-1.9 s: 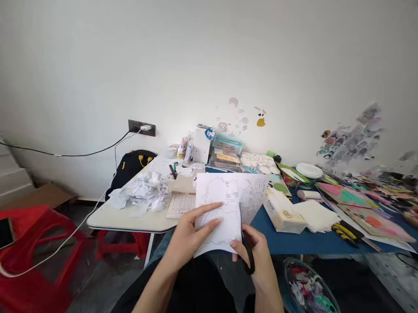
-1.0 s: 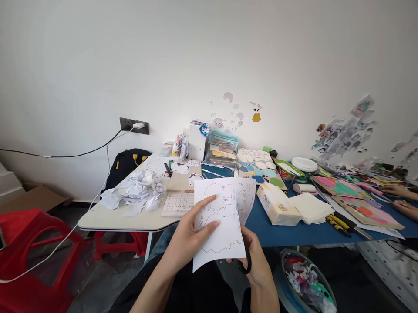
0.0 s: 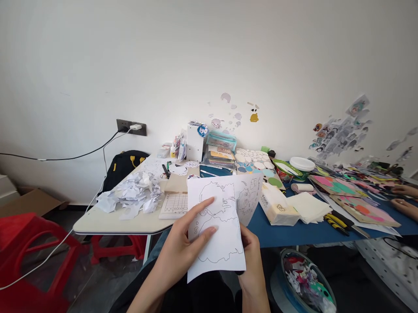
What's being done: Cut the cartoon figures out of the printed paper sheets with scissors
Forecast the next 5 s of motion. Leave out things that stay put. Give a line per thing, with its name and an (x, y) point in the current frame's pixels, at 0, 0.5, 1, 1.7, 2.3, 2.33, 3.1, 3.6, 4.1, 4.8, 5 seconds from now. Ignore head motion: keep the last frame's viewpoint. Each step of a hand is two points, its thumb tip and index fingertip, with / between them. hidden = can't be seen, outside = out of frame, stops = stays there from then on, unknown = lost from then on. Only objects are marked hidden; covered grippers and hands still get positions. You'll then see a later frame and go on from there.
black-handled scissors: (245, 240) (244, 229) (244, 219) (241, 194) (236, 191) (236, 190) (241, 187) (261, 187) (235, 209) (245, 229) (248, 232)
white paper with cartoon outlines: (216, 224) (216, 225) (222, 215) (224, 194) (219, 192) (219, 192) (214, 194) (200, 194) (190, 202) (235, 197) (240, 201)
printed half sheet of white paper: hidden hidden hidden hidden hidden hidden (248, 174) (209, 182) stops
left hand: (214, 225)/(214, 199) (215, 228)/(214, 200) (219, 215)/(220, 193) (223, 196)/(225, 181) (219, 193)/(219, 178) (219, 193)/(219, 179) (215, 196)/(218, 180) (199, 197)/(202, 189) (190, 204)/(194, 197) (203, 214)/(200, 194) (222, 217)/(225, 218)
right hand: (220, 234)/(219, 222) (221, 228)/(220, 219) (229, 213)/(227, 204) (230, 191)/(230, 186) (227, 188)/(230, 190) (227, 188)/(230, 190) (232, 183)/(233, 184) (249, 187)/(250, 181) (225, 203)/(225, 205) (244, 209)/(248, 213) (249, 215)/(254, 220)

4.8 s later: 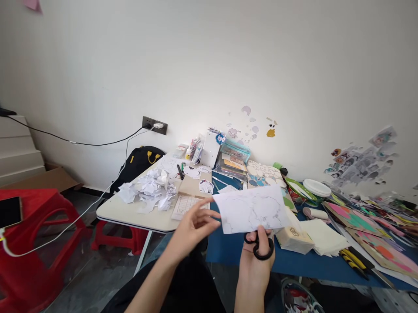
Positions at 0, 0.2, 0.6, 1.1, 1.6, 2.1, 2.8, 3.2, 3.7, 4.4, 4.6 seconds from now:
black-handled scissors: (259, 245) (262, 249) (239, 246) (230, 252) (228, 260) (230, 259) (232, 258) (230, 255) (235, 257) stops
white paper with cartoon outlines: (251, 210) (257, 215) (236, 213) (204, 193) (217, 204) (218, 206) (221, 213) stops
left hand: (221, 221)/(217, 200) (239, 227)/(239, 230) (222, 222)/(228, 216) (201, 206)/(198, 193) (210, 218)/(211, 202) (212, 222)/(213, 204) (217, 229)/(219, 209) (215, 220)/(217, 210) (220, 223)/(219, 209) (220, 227)/(220, 213) (221, 228)/(220, 213)
right hand: (261, 224)/(263, 229) (265, 232)/(269, 237) (241, 227)/(243, 233) (216, 249)/(217, 248) (212, 261)/(213, 255) (213, 259)/(213, 254) (216, 253)/(215, 252) (216, 253)/(216, 254) (218, 250)/(220, 257) stops

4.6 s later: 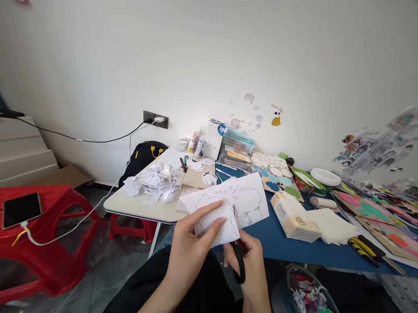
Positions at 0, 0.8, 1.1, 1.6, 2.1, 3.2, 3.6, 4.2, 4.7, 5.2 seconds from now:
black-handled scissors: (236, 248) (236, 249) (243, 258) (240, 251) (245, 246) (247, 247) (243, 249) (239, 254) (235, 257) (243, 244)
white paper with cartoon outlines: (224, 207) (223, 207) (217, 202) (218, 207) (223, 216) (227, 219) (226, 223) (216, 229) (210, 233) (220, 208)
left hand: (222, 219)/(221, 205) (222, 218)/(221, 204) (211, 209)/(211, 197) (214, 214)/(216, 204) (223, 223)/(226, 210) (226, 230)/(230, 217) (223, 227)/(228, 219) (216, 226)/(222, 211) (213, 231)/(220, 214) (216, 208)/(211, 194)
right hand: (221, 242)/(225, 250) (219, 241)/(221, 249) (228, 265)/(226, 263) (230, 256)/(225, 259) (236, 249)/(227, 251) (233, 244)/(226, 240) (227, 250)/(227, 251) (224, 257)/(223, 256) (221, 263)/(219, 258) (228, 241)/(229, 241)

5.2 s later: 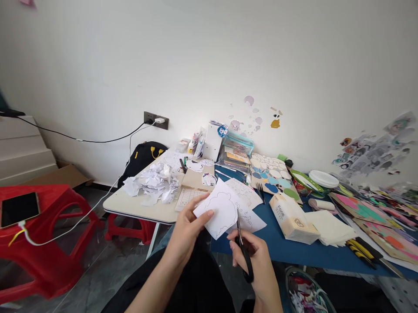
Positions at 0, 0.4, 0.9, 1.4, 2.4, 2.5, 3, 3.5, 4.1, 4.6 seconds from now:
black-handled scissors: (242, 244) (241, 246) (240, 249) (242, 248) (242, 250) (241, 250) (242, 247) (246, 227) (250, 222) (252, 221)
white paper with cartoon outlines: (219, 209) (219, 210) (218, 212) (220, 217) (218, 217) (218, 217) (220, 218) (228, 203) (234, 200) (233, 202)
left hand: (216, 209)/(211, 194) (226, 214)/(223, 216) (226, 217)/(223, 218) (229, 222)/(223, 216) (228, 220)/(224, 212) (228, 221)/(224, 212) (229, 223)/(225, 216) (238, 206)/(234, 204) (247, 194)/(242, 197) (245, 198)/(240, 200)
right hand: (227, 241)/(228, 241) (226, 244)/(226, 243) (227, 246)/(226, 244) (228, 246)/(227, 247) (228, 247)/(225, 248) (227, 247)/(224, 249) (228, 243)/(228, 247) (235, 220)/(232, 221) (239, 217)/(241, 222) (239, 217)/(237, 219)

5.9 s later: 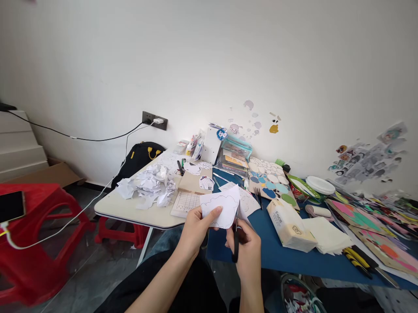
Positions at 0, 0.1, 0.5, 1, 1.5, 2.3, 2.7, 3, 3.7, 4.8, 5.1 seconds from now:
black-handled scissors: (236, 233) (237, 233) (240, 237) (243, 238) (237, 231) (242, 230) (242, 232) (242, 234) (242, 233) (253, 243) (260, 238)
white paper with cartoon outlines: (220, 209) (218, 208) (216, 212) (216, 214) (217, 195) (222, 197) (220, 192) (222, 196) (224, 199) (232, 199) (237, 194)
left hand: (225, 208)/(223, 212) (221, 206)/(218, 214) (218, 209)/(205, 222) (219, 212)/(204, 225) (224, 203)/(224, 206) (232, 206)/(228, 207) (231, 201)/(228, 206) (235, 204)/(231, 206) (234, 207)/(231, 200) (239, 201)/(228, 213) (245, 197)/(236, 206)
right hand: (225, 227)/(224, 230) (224, 230)/(223, 232) (227, 232)/(225, 233) (230, 235)/(228, 235) (225, 226)/(224, 225) (230, 225)/(228, 227) (229, 229)/(228, 227) (229, 229)/(228, 227) (228, 228)/(227, 230) (240, 242)/(239, 247) (246, 236)/(244, 242)

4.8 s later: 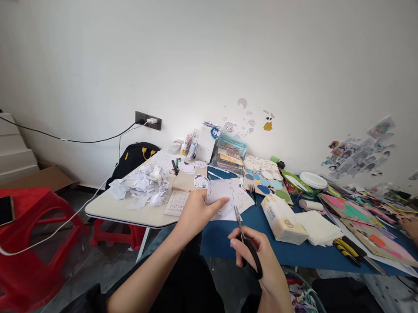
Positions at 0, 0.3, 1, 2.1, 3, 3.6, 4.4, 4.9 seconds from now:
black-handled scissors: (244, 238) (250, 233) (255, 221) (245, 222) (243, 225) (242, 222) stops
white paper with cartoon outlines: (223, 197) (228, 191) (234, 190) (229, 200) (227, 203) (228, 207) (229, 210) (229, 211)
left hand: (230, 198)/(219, 210) (236, 194)/(228, 203) (242, 191)/(239, 192) (234, 202)/(232, 208) (234, 201)/(232, 203) (236, 206)/(233, 205) (236, 210)/(234, 210) (237, 210)/(234, 209)
right hand: (231, 237)/(230, 242) (237, 232)/(236, 238) (246, 219)/(247, 228) (235, 219)/(235, 223) (233, 222)/(234, 225) (233, 221)/(234, 224) (234, 220)/(233, 221) (235, 219)/(233, 220)

